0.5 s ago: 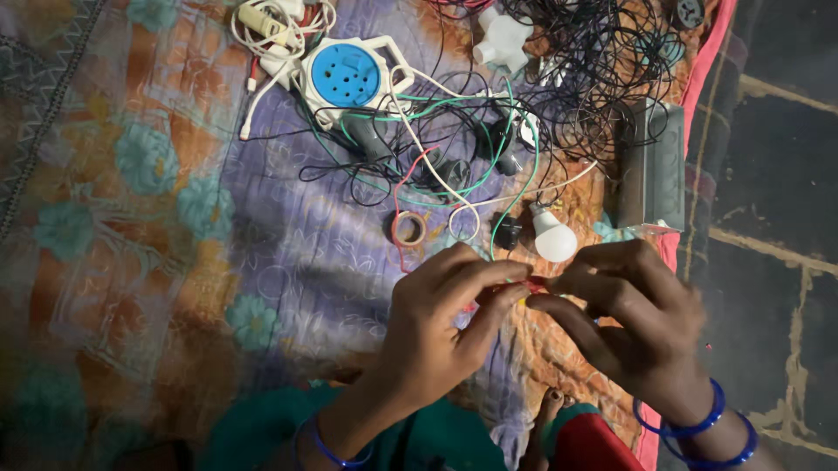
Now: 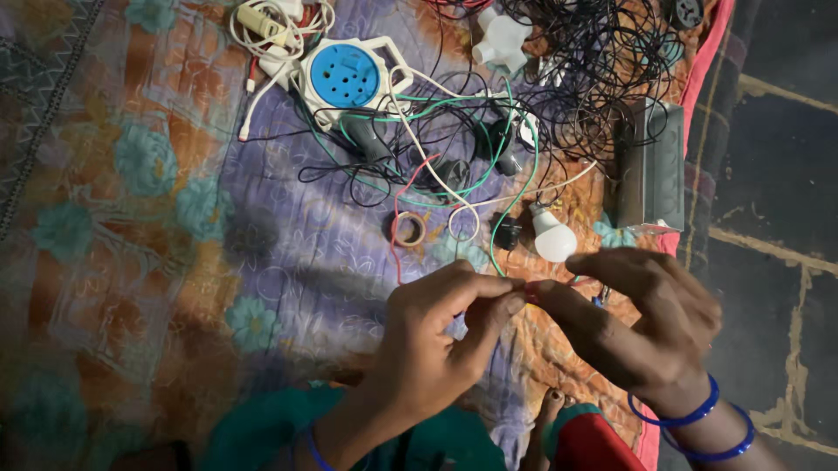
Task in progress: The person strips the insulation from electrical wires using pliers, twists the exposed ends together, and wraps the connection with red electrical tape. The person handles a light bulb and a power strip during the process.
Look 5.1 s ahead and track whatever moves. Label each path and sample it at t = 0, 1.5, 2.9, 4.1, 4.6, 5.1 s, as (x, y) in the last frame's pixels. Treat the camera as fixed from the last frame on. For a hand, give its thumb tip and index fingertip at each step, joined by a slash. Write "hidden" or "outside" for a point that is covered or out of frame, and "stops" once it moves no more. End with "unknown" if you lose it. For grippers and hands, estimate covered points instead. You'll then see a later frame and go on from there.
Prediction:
thin red electrical wire: (526, 292) (535, 307) (569, 309) (614, 323) (653, 302) (642, 264)
left hand: (514, 300)/(514, 289) (532, 338)/(547, 327) (547, 319)/(564, 305) (667, 344)/(656, 322) (672, 330)/(660, 312) (636, 266)/(629, 253)
right hand: (537, 298)/(543, 285) (552, 310)/(551, 305) (589, 327)/(590, 322) (645, 321)/(680, 308) (649, 297)/(662, 284) (629, 284)/(660, 245)

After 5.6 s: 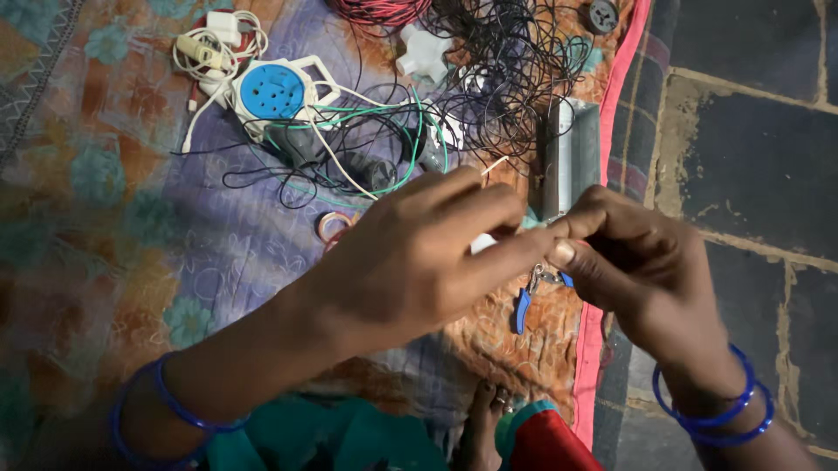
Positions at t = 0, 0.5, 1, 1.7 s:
thin red electrical wire: (547, 233) (549, 219) (536, 207) (525, 199)
left hand: (515, 259)/(541, 232) (519, 223)/(527, 210) (530, 216)/(529, 206) (523, 222)/(523, 193)
right hand: (560, 253)/(551, 247) (541, 244)/(565, 203) (555, 215)/(560, 207) (554, 206)/(547, 200)

